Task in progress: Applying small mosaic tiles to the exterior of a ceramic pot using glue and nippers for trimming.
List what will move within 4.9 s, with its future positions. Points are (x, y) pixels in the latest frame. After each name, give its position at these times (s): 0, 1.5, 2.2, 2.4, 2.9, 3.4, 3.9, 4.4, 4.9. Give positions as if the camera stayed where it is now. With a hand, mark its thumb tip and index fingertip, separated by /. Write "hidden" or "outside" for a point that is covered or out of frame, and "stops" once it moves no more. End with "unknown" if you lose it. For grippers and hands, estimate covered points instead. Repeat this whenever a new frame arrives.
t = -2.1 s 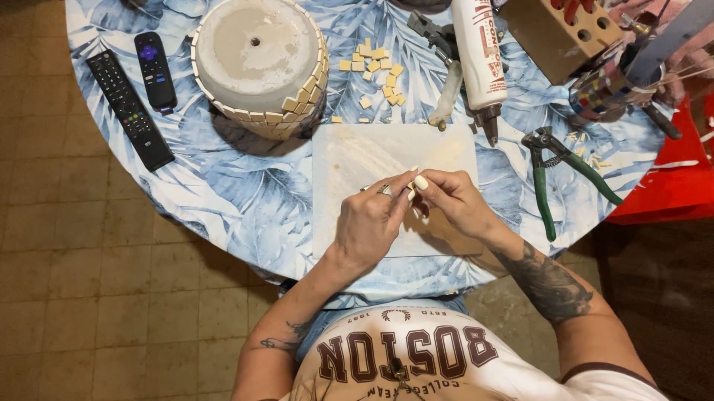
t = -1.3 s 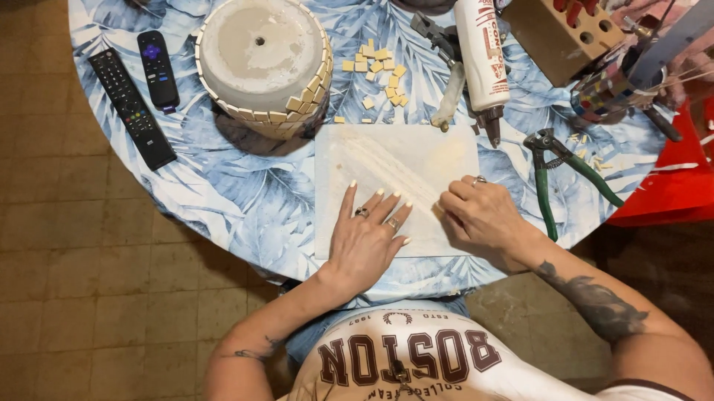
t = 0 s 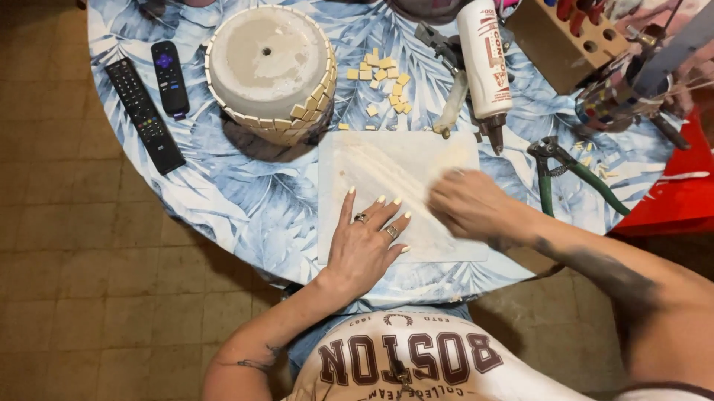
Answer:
small cream mosaic tile: hidden (416, 197) (405, 195) (405, 205) (398, 184) (400, 175) stops
white glue bottle: (484, 62) (484, 62) (484, 62) (484, 62) (484, 62) (534, 60) (548, 88) (544, 88) (538, 86)
left hand: (406, 246)/(408, 218) (412, 208)/(422, 180) (405, 206)/(407, 199) (407, 212)/(410, 207) (394, 194)/(396, 183) (398, 180)/(389, 179) stops
right hand: (429, 209)/(441, 207) (423, 185)/(420, 209) (417, 188)/(412, 195) (420, 202)/(416, 210) (483, 84)/(534, 52) (504, 101)/(494, 71) (486, 149)/(534, 88) (477, 150)/(518, 92) (470, 149)/(491, 107)

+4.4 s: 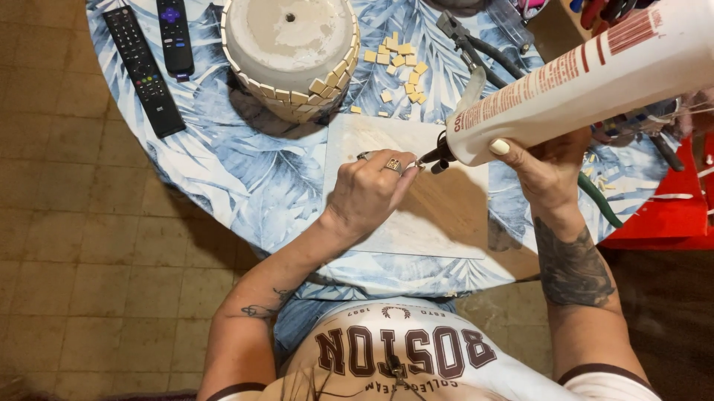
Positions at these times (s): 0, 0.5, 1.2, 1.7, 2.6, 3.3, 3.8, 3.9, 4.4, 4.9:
small cream mosaic tile: (418, 163) (418, 164) (394, 159) (371, 144) (317, 79) stops
white glue bottle: (580, 87) (577, 83) (508, 91) stops
left hand: (413, 169)/(411, 158) (417, 168)/(410, 161) (384, 154)/(400, 166) (371, 146)/(379, 154) (344, 150)/(343, 144) (340, 149)/(343, 151) (341, 150)/(344, 154) (341, 150)/(346, 154) (306, 148)/(341, 165) (301, 147)/(343, 167)
right hand: (501, 144)/(552, 88) (498, 141)/(523, 100) (453, 139)/(449, 135) (380, 146)/(376, 145) (326, 78)/(326, 74) (322, 74)/(322, 74) (322, 74)/(322, 77) (319, 74)/(316, 72) (325, 118)/(319, 86) (327, 111)/(317, 77)

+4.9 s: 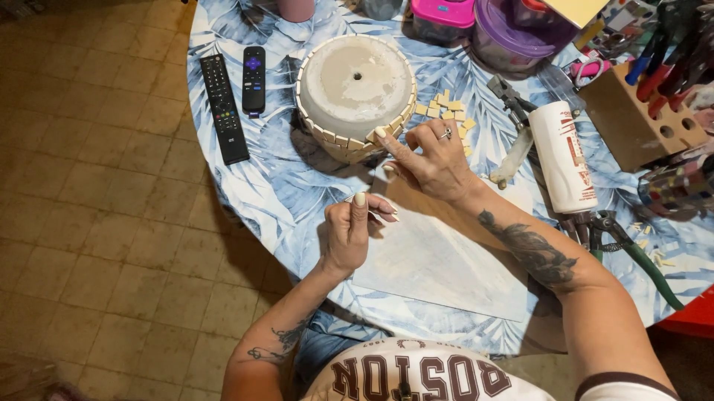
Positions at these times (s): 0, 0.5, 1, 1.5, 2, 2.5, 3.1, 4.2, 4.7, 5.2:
narrow cream tile fragment: (429, 166) (429, 166) (429, 166) (429, 166) (429, 166) (429, 166) (429, 166) (448, 200) (456, 214) (452, 210)
left hand: (359, 194)/(393, 215) (367, 186)/(385, 192) (379, 192)/(380, 185) (369, 190)/(366, 194) (367, 187)/(366, 181) (368, 188)/(367, 182) (392, 204)/(402, 194) (440, 202)/(437, 219) (451, 213)/(447, 227) (447, 211)/(445, 229)
right hand: (385, 162)/(380, 133) (409, 153)/(400, 118) (387, 176)/(379, 142) (384, 171)/(379, 133) (396, 166)/(393, 129) (392, 173)/(388, 142) (502, 149)/(496, 131) (455, 201)/(459, 198) (461, 214)/(472, 212) (458, 214)/(472, 207)

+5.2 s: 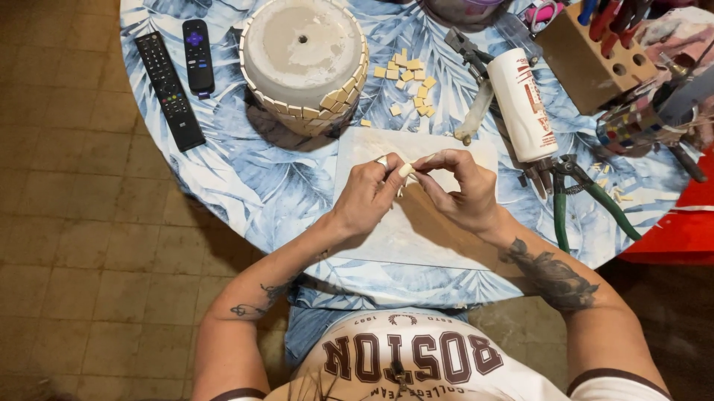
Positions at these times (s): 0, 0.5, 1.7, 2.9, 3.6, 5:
left hand: (404, 168)/(406, 187) (314, 113)/(302, 122) (300, 104)/(301, 104) (376, 173)/(377, 165) (405, 183)/(409, 169) (400, 178)/(425, 176)
right hand: (416, 171)/(429, 162) (424, 179)/(433, 167) (426, 179)/(429, 169) (446, 168)/(445, 164) (441, 173)/(432, 162) (422, 128)/(429, 140)

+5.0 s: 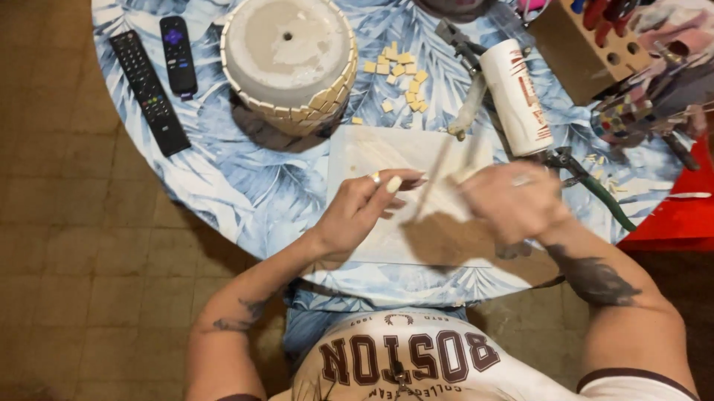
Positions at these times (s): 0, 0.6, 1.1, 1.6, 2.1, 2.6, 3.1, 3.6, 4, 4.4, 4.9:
black marking pencil: (433, 176) (416, 152) (461, 141) (401, 163) (354, 160) (348, 155) (344, 157) (365, 181) (362, 149) (351, 153) (348, 153)
left hand: (394, 182)/(419, 178) (388, 190)/(390, 174) (354, 187)/(359, 173) (298, 149)/(301, 141) (301, 144)/(297, 114) (297, 145)/(297, 110) (294, 144)/(293, 109) (290, 143)/(297, 111) stops
right hand: (414, 127)/(422, 138) (410, 187)/(417, 184) (439, 144)/(427, 155) (388, 169)/(381, 155) (331, 166)/(333, 154) (333, 155)/(327, 145) (333, 152)/(326, 148) (341, 180)/(328, 151) (336, 137)/(336, 129) (324, 137)/(330, 137) (320, 137)/(328, 137)

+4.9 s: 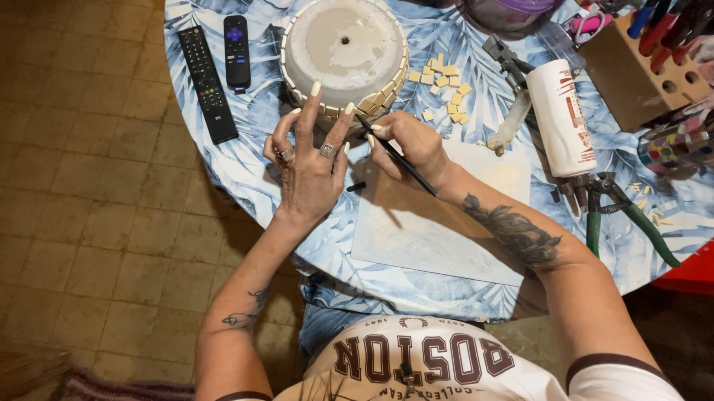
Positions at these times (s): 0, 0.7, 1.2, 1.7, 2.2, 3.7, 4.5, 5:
narrow cream tile fragment: hidden hidden hidden hidden (417, 140) (462, 158) (425, 184) (404, 198)
black marking pencil: (396, 155) (400, 158) (410, 132) (390, 122) (469, 151) (484, 55) (447, 135) (460, 143)
left hand: (341, 142)/(353, 112) (342, 143)/(352, 113) (345, 139)/(356, 114) (349, 143)/(358, 119) (395, 161)/(394, 133) (456, 160)/(461, 155) (404, 201)/(401, 203) (364, 194)/(353, 177)
right hand: (371, 137)/(378, 138) (375, 139)/(378, 132) (377, 120)/(377, 118) (358, 115)/(367, 111) (415, 147)/(435, 127) (487, 71)/(498, 93) (426, 147)/(416, 148) (440, 154)/(428, 156)

